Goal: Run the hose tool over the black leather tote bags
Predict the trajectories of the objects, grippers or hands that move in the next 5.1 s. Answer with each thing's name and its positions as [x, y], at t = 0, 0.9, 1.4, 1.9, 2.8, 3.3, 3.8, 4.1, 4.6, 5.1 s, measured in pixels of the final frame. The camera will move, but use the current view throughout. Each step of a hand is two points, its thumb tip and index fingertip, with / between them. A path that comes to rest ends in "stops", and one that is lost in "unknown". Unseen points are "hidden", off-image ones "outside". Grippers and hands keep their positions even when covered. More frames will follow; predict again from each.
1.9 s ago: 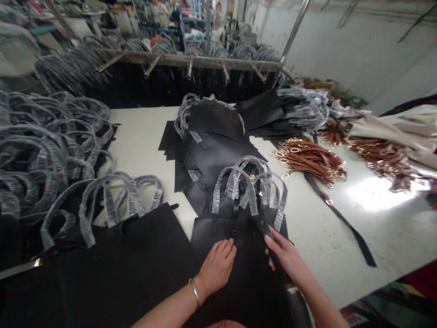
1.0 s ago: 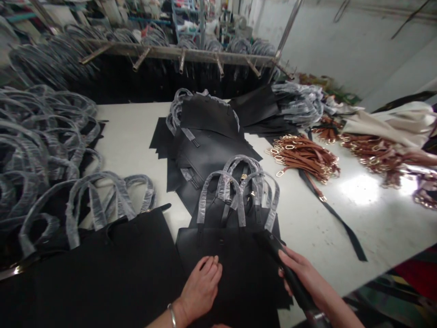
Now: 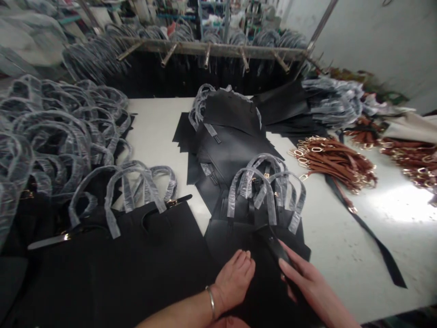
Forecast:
black hose tool with flat nozzle: [284, 262] [250, 252] [245, 251] [241, 242] hidden hidden [308, 285] [298, 293] [300, 295] [296, 279]
black leather tote bag: [253, 272] [253, 272] [248, 264] [245, 263] [263, 250] [275, 247] [290, 297] [281, 309] [284, 312] [279, 303]
left hand: [251, 277]/[255, 261] [262, 283]/[264, 270] [216, 232]/[215, 227] [218, 231]/[221, 227] [262, 212]/[259, 213] [271, 230]/[268, 230] [261, 245]/[250, 250] [262, 249]/[261, 251] [264, 250]/[262, 256] [266, 261]/[265, 261]
right hand: [279, 258]/[277, 241] [240, 241]/[241, 227] [241, 253]/[241, 236] [236, 240]/[237, 224] unknown

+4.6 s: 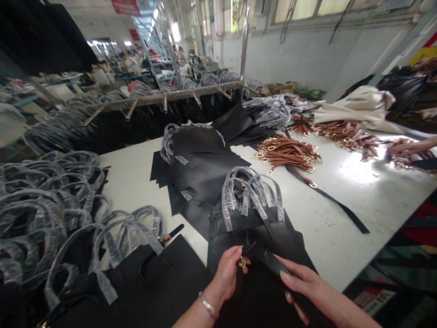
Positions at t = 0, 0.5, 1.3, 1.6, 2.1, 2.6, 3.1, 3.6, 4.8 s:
black hose tool with flat nozzle: [279, 271] [275, 259] [278, 267] [303, 262] [341, 264] outside outside outside [343, 274]
black leather tote bag: [255, 284] [257, 282] [259, 283] [262, 281] [259, 276] [257, 277] [255, 276] [240, 268] [318, 273]
left hand: [245, 246]/[248, 253] [252, 256]/[252, 257] [257, 264]/[254, 252] [249, 256]/[247, 241] [236, 246]/[229, 234] [227, 243]/[219, 237] [226, 242]/[220, 239] [246, 215]/[235, 199] [309, 227]/[306, 229]
right hand: [277, 269]/[266, 253] [276, 261]/[269, 246] [278, 265]/[271, 251] [289, 245]/[287, 239] [329, 246]/[327, 236] outside [367, 310]/[365, 298] [368, 312]/[364, 296] [344, 268]/[343, 261]

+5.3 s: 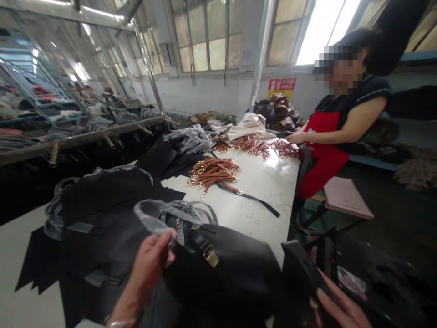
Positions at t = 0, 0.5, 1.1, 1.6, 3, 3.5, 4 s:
black hose tool with flat nozzle: [280, 280] [294, 292] outside [247, 326] outside outside outside
black leather tote bag: [224, 278] [214, 321] outside outside stops

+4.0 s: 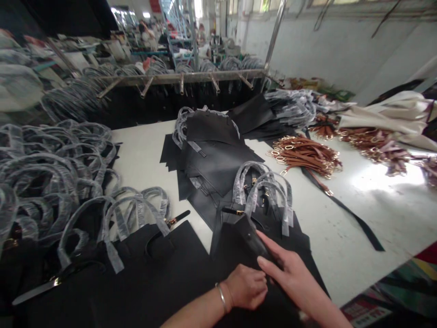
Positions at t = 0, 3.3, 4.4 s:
black hose tool with flat nozzle: [261, 250] hidden outside
stack of black leather tote bags: [154, 278] outside [123, 242]

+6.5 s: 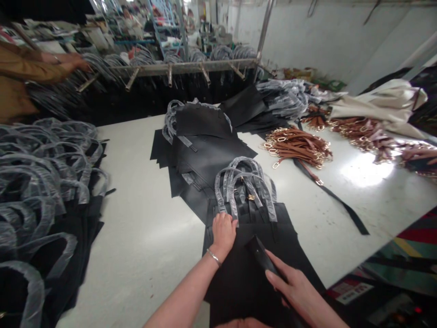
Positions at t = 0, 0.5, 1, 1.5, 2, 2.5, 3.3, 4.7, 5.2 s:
black hose tool with flat nozzle: [269, 268] [263, 256] [256, 249] [233, 245] [243, 241] [242, 244] [236, 246] hidden hidden
black leather tote bag: [254, 273] [253, 271] [250, 269] [246, 267] [249, 269] [249, 268] [249, 266] [253, 235] [252, 254]
left hand: [235, 220]/[232, 223] [232, 213]/[233, 218] [220, 228]/[219, 225] [218, 244]/[216, 231] [219, 241]/[217, 230] [216, 233]/[216, 227] [219, 228]/[220, 228] [253, 200]/[254, 200] unknown
right hand: [267, 269]/[264, 251] [260, 255]/[257, 240] [254, 249]/[252, 233] [231, 245]/[229, 230] [238, 240]/[235, 226] [238, 241]/[236, 227] [230, 239]/[226, 227] unknown

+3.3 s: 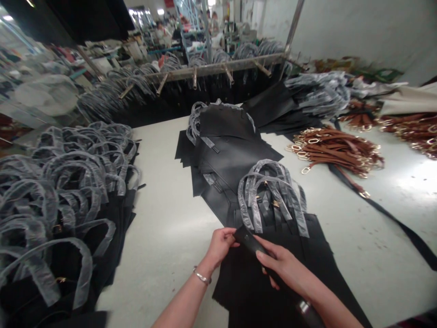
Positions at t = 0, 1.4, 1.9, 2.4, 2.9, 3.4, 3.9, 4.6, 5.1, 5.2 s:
black hose tool with flat nozzle: [260, 256] hidden hidden hidden [318, 284] [313, 294] [312, 286] outside outside outside
black leather tote bag: [274, 281] [277, 246] [276, 267] [276, 295] [279, 297] [280, 296] [280, 292] [281, 281] [273, 267] [272, 266]
left hand: [241, 234]/[241, 234] [278, 207]/[279, 207] unknown

